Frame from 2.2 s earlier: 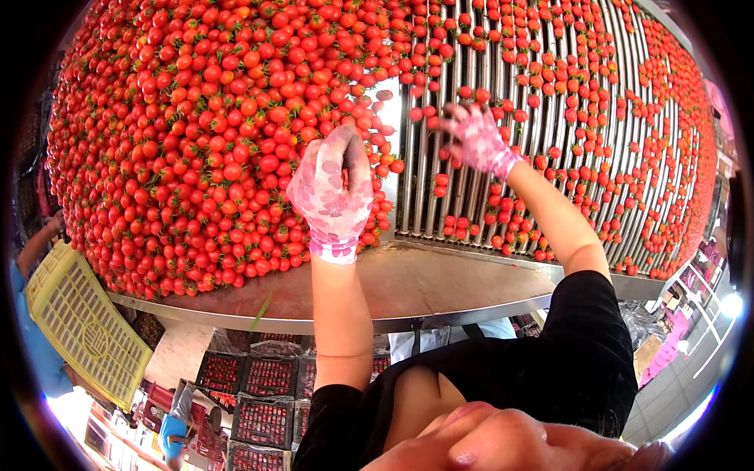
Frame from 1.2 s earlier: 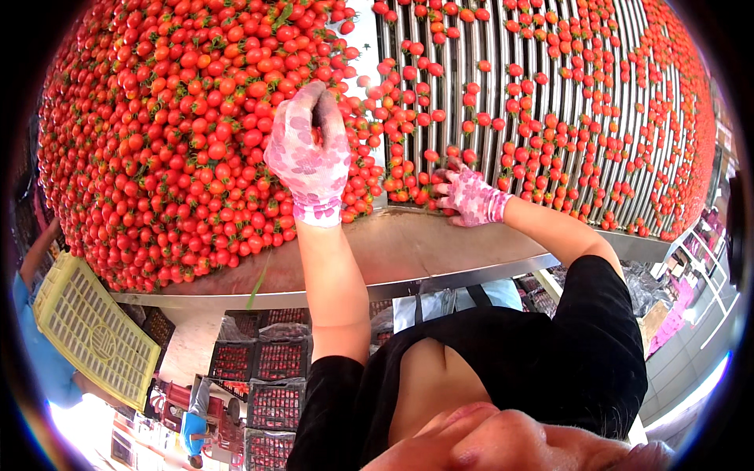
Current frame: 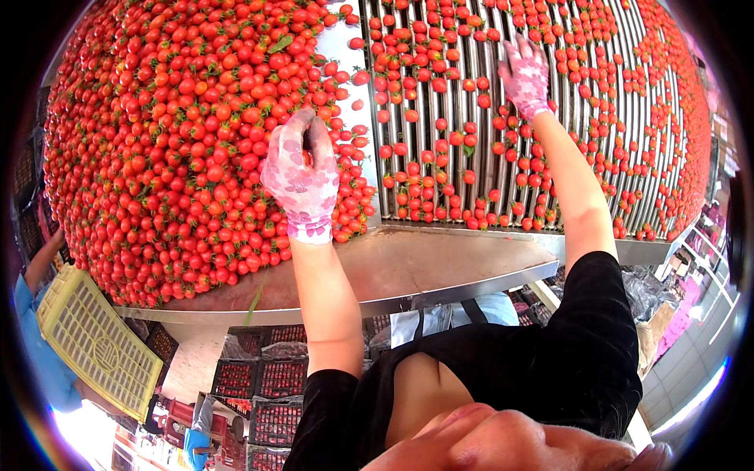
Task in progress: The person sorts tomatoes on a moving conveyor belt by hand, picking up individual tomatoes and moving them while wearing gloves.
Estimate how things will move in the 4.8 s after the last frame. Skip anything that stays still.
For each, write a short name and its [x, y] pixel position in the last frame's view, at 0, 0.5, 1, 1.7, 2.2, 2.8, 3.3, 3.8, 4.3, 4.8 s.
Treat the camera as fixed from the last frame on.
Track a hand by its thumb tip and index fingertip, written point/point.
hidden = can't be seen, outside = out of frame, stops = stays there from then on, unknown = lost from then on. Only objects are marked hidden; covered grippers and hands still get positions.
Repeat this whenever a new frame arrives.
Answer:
handful of red cherry tomatoes: [307, 157] [310, 160] [258, 168] [259, 164] [279, 159] [270, 158] [272, 154] [277, 154] stops
left hand: [311, 122]/[307, 114] [314, 126]/[311, 115] [263, 135]/[258, 126] [266, 132]/[263, 123] [257, 129]/[290, 104] [238, 147]/[255, 133] [242, 142]/[257, 129] [247, 140]/[263, 129] stops
right hand: [495, 59]/[500, 41] [432, 112]/[424, 90] [413, 150]/[397, 133] [428, 51]/[422, 42] [283, 161]/[272, 127] [310, 199]/[298, 190] [426, 43]/[426, 15] [419, 128]/[407, 104] [370, 42]/[372, 12] [406, 183]/[393, 164]

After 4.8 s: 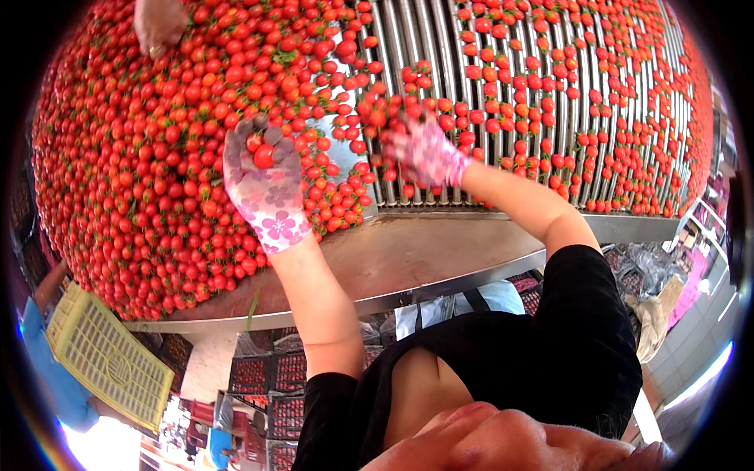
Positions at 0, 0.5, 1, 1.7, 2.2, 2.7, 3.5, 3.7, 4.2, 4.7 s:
handful of red cherry tomatoes: [262, 152] [261, 151] [263, 151] [269, 154] [268, 154] [266, 150] [322, 108] [313, 131] [307, 139] [269, 168]
left hand: [225, 142]/[241, 127] [228, 138]/[245, 125] [230, 137]/[246, 126] [236, 141]/[253, 129] [235, 139]/[250, 127] [243, 135]/[253, 126] [296, 91]/[304, 80] [278, 109]/[291, 104] [276, 117]/[286, 108] [250, 148]/[254, 139]
right hand: [408, 168]/[393, 148] [466, 176]/[452, 153] [441, 94]/[434, 72] [395, 3]/outside [423, 55]/[407, 31] [447, 184]/[432, 162] [378, 206]/[357, 188] [324, 149]/[300, 161] [328, 113]/[307, 94] [458, 92]/[455, 76]

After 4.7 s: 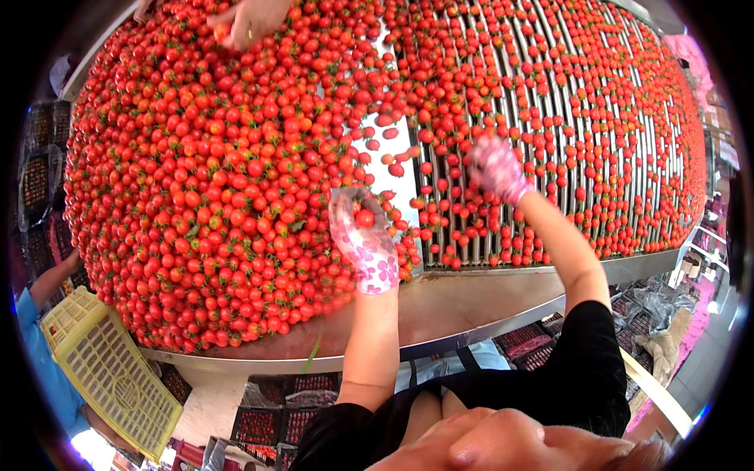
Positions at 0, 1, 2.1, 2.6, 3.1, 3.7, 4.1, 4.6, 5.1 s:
handful of red cherry tomatoes: [363, 215] [333, 214] hidden hidden hidden hidden hidden hidden hidden
left hand: [349, 198]/[351, 192] [312, 191]/[315, 183] [395, 189]/[399, 186] [392, 192]/[394, 187] [393, 194]/[395, 189] [397, 212]/[394, 204] [395, 195]/[395, 191] [382, 193]/[386, 188] [383, 190]/[385, 185]
right hand: [474, 169]/[473, 157] [482, 255]/[472, 238] [466, 153]/[476, 129] [438, 211]/[427, 191] [448, 135]/[452, 108] [348, 280]/[331, 269] [431, 174]/[429, 157] [405, 110]/[404, 83] [459, 263]/[443, 253]

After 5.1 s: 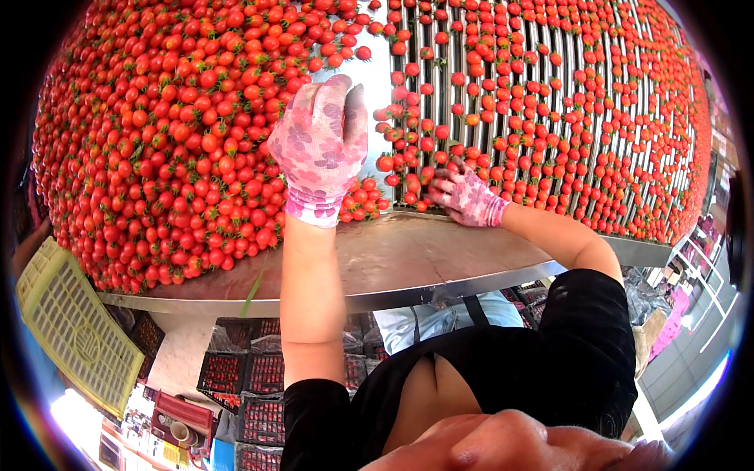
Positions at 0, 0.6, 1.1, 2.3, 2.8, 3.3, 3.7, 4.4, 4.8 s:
handful of red cherry tomatoes: hidden hidden [316, 98] [299, 111] [287, 117] [287, 114] [286, 113] [291, 111] [341, 122]
left hand: [345, 91]/[345, 82] [348, 91]/[347, 83] [289, 72]/[330, 70] [256, 105]/[281, 87] [253, 113]/[259, 87] [255, 107]/[265, 77] [253, 109]/[266, 78] [262, 101]/[273, 73] [369, 121]/[357, 90]
right hand: [451, 209]/[433, 193] [486, 85]/[482, 74] [320, 116]/[314, 73] outside [443, 53]/[442, 31] [455, 58]/[459, 52] [461, 88]/[460, 73] [509, 69]/[512, 64] [408, 121]/[370, 121]

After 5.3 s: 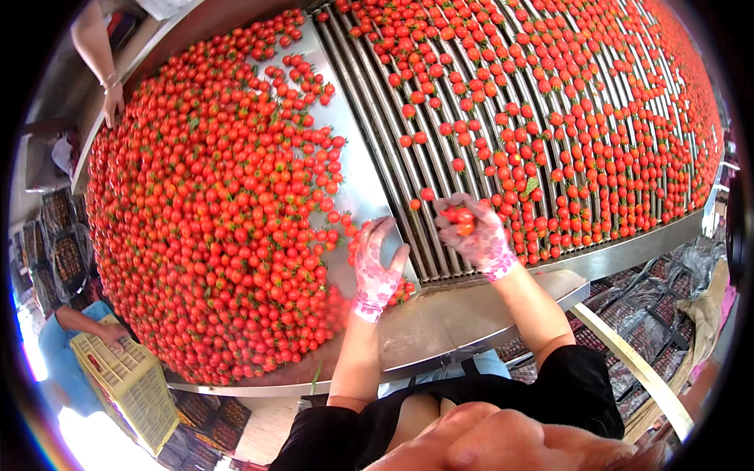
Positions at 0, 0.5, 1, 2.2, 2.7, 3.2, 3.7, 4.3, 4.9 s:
handful of red cherry tomatoes: [461, 220] [568, 185] [565, 174] hidden hidden hidden hidden [461, 271] [490, 197]
left hand: [406, 249]/[395, 222] [419, 28]/[395, 13] [481, 201]/[492, 178] [340, 251]/[317, 215] [365, 161]/[350, 120] [374, 97]/[364, 78] [427, 187]/[414, 182] [460, 254]/[464, 222] [363, 114]/[343, 95]
right hand: [474, 198]/[456, 198] [590, 184]/[580, 166] [596, 186]/[583, 152] [545, 266]/[550, 258] [540, 270]/[543, 261] [532, 273]/[535, 265] [527, 271]/[530, 262] [471, 246]/[456, 243] [510, 184]/[496, 178]

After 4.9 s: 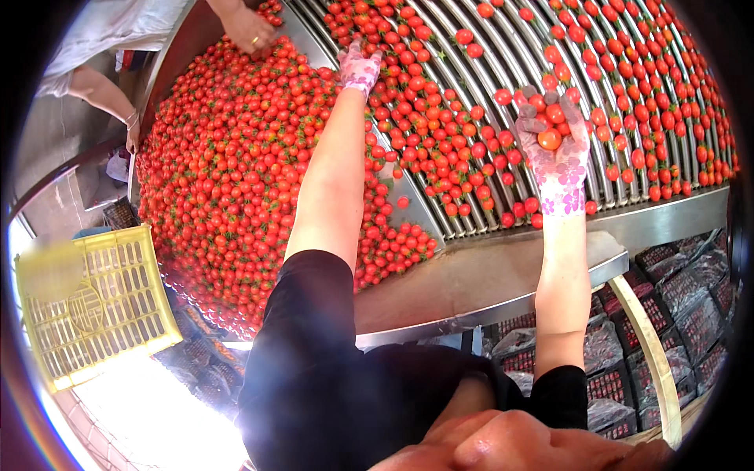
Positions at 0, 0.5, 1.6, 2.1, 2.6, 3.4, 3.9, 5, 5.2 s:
handful of red cherry tomatoes: [548, 122] [594, 127] [592, 110] [618, 119] [608, 131] [593, 131] [616, 138] [589, 128] [603, 121]
left hand: [383, 52]/[357, 38] [472, 77]/[446, 56] [534, 99]/[528, 73] [490, 231]/[501, 200] [540, 90]/[555, 61] [564, 111]/[579, 73] [508, 216]/[530, 187] [555, 39]/[550, 23] [609, 154]/[617, 132]
right hand: [570, 103]/[551, 96] [621, 111]/[602, 97] [630, 116]/[601, 79] [657, 146]/[651, 105] [637, 135]/[626, 97] [626, 135]/[606, 97] [647, 149]/[641, 117] [619, 123]/[603, 97] [628, 135]/[614, 101]

